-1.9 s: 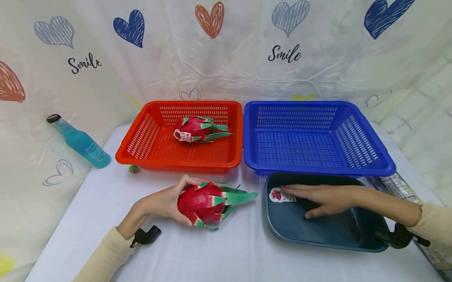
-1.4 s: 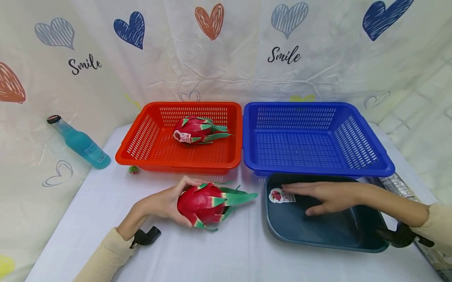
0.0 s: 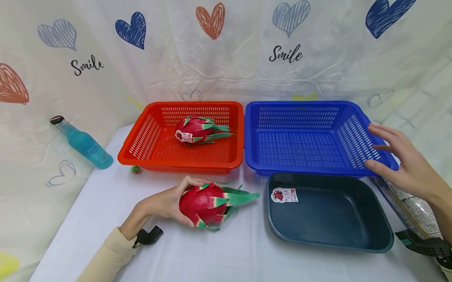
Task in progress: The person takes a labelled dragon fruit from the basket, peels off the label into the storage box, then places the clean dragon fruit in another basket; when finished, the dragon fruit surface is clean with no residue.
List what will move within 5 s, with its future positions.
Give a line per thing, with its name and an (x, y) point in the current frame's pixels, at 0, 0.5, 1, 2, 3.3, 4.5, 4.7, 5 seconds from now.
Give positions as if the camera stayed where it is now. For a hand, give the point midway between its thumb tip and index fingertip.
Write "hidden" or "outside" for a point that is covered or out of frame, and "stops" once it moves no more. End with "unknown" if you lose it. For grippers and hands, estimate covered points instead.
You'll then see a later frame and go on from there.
left hand: (203, 204) (203, 204) (206, 204) (208, 205) (212, 207) (216, 210) (215, 210) (213, 211)
right hand: (374, 146) (383, 143) (379, 145) (378, 149) unknown

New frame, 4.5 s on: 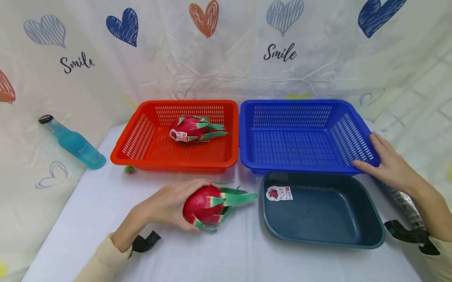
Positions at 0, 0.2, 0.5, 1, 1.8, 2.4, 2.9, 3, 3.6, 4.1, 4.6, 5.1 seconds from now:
red dragon fruit without label: (208, 205) (207, 208) (204, 209) (207, 206) (212, 207) (227, 195) (260, 157) (266, 152) (297, 125) (315, 116) (314, 124) (307, 125)
left hand: (212, 209) (210, 209) (208, 211) (210, 209) (215, 210) (229, 196) (262, 156) (269, 152) (301, 127) (318, 117) (316, 122) (312, 124)

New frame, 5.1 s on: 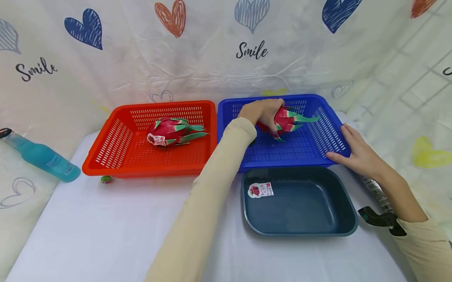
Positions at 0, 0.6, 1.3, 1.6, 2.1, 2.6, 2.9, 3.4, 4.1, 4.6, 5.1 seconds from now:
red dragon fruit without label: (282, 121) (280, 123) (279, 124) (279, 124) (279, 125) (273, 125) stops
left hand: (287, 119) (287, 122) (287, 119) (287, 119) (289, 118) (297, 104) (294, 111) (277, 125) (227, 146) (164, 141) (116, 142)

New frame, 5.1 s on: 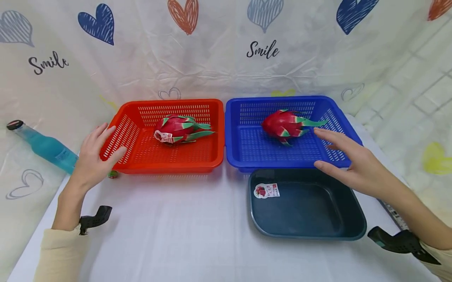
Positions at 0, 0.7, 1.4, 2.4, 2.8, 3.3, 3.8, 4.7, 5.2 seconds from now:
left hand: (125, 138) (111, 146) stops
right hand: (322, 150) (264, 141) (196, 121) (164, 110) (164, 111) (162, 117) (168, 133) (171, 132) (172, 132)

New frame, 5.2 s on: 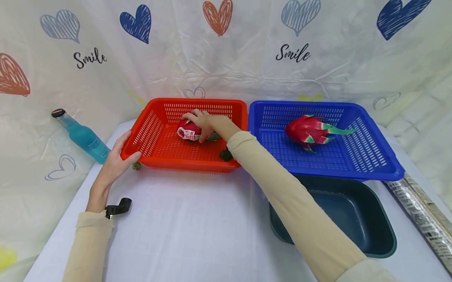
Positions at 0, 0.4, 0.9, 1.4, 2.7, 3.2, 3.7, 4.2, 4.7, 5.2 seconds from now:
red dragon fruit with white label: (196, 129) (196, 129) (196, 129) (194, 127) (173, 111) (165, 128) (176, 168) (189, 191) (197, 200) (207, 203)
right hand: (195, 130) (195, 130) (195, 130) (194, 128) (175, 108) (169, 124) (182, 164) (195, 186) (201, 197) (209, 198)

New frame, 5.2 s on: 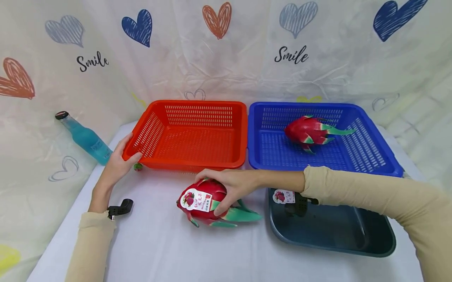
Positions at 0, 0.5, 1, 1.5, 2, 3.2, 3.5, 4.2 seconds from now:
left hand: (141, 142) (141, 142) (141, 142) (142, 142) (141, 142) (197, 186) (207, 196) (212, 200)
right hand: (209, 198) (214, 198) (214, 197) (213, 199) (212, 201) (218, 194) (219, 195) (220, 198)

